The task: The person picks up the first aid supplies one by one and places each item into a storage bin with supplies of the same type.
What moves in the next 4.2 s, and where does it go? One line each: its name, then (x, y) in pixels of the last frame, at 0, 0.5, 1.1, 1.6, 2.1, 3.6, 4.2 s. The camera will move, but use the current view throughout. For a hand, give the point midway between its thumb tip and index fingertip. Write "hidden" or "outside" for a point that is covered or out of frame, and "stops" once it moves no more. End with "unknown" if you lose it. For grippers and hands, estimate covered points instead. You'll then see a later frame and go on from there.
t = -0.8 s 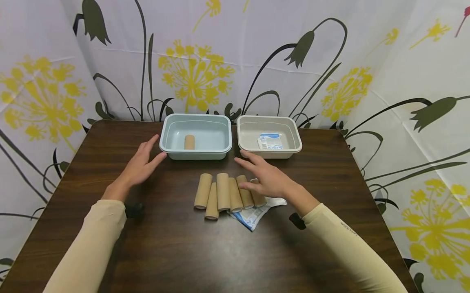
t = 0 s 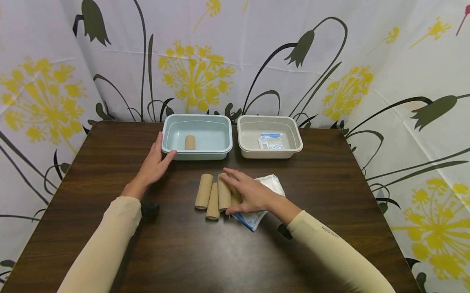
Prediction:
cardboard tube: (224, 192) (225, 190) (222, 149) (221, 134) (214, 139) (202, 141) (202, 141)
right hand: (214, 192) (214, 189) (211, 149) (210, 133) (207, 140) (205, 203) (206, 203)

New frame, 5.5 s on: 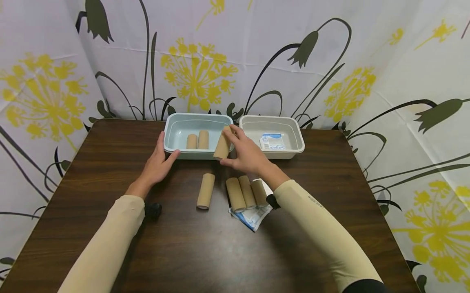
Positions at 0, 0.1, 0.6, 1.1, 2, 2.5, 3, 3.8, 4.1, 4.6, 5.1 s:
cardboard tube: (224, 144) (224, 140) (221, 133) (221, 137) (215, 140) stops
cardboard tube: (259, 192) (259, 192) (259, 192) (259, 192) (259, 192) (259, 192) (261, 194) (248, 169) (240, 156) (229, 137) (225, 137)
right hand: (213, 145) (213, 140) (212, 133) (210, 138) (222, 159) (242, 190) (248, 195) (237, 171) (229, 158) (218, 139) (215, 137)

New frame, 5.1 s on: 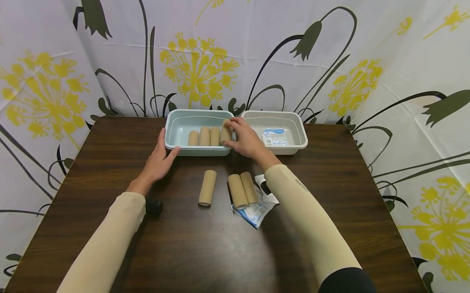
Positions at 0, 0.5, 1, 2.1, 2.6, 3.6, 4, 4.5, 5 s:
cardboard tube: (237, 191) (237, 191) (237, 191) (237, 191) (237, 192) (219, 163) (207, 138) (195, 131) (180, 135)
right hand: (216, 134) (218, 140) (227, 159) (228, 192) (226, 191) (209, 164) (199, 140) (188, 130) (186, 140)

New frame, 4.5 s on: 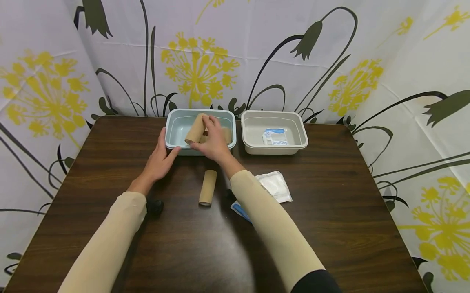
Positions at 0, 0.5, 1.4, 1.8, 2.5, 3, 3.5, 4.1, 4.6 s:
cardboard tube: (195, 130) (181, 136) stops
cardboard tube: hidden hidden (245, 184) (247, 187) (244, 182) (225, 149) (213, 129) (194, 127) (194, 127)
right hand: (189, 130) (187, 140) (228, 177) (238, 185) (235, 179) (218, 147) (207, 127) (208, 129) (212, 154)

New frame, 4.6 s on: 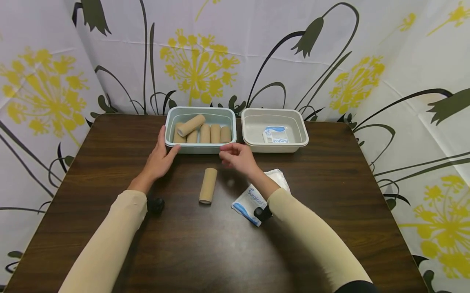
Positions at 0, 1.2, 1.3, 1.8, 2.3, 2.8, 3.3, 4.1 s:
cardboard tube: (208, 186) (208, 185) (208, 185) (207, 183) (213, 140) (215, 129) (195, 131) (195, 131)
right hand: (212, 152) (199, 176) (200, 176) (199, 173) (209, 134) (212, 125) (215, 135) (257, 185)

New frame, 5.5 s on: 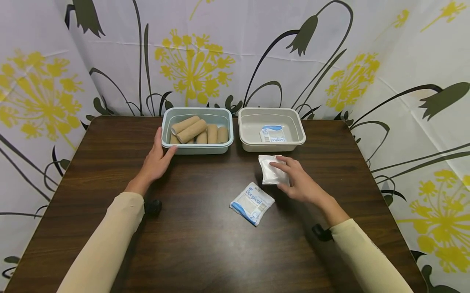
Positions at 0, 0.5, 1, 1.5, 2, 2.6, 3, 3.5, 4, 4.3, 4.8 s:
white gauze packet: (274, 169) (264, 148) (261, 153) (263, 132) (268, 126) (264, 136) stops
blue and white surgical pad packet: (252, 203) (252, 203) (252, 203) (252, 203) (252, 203) (252, 203) (252, 203) (252, 204) (246, 204) (244, 201) (250, 170)
right hand: (264, 174) (259, 143) (253, 151) (262, 130) (268, 123) (274, 128) (264, 161) (247, 202) (241, 209) (241, 206) (250, 171)

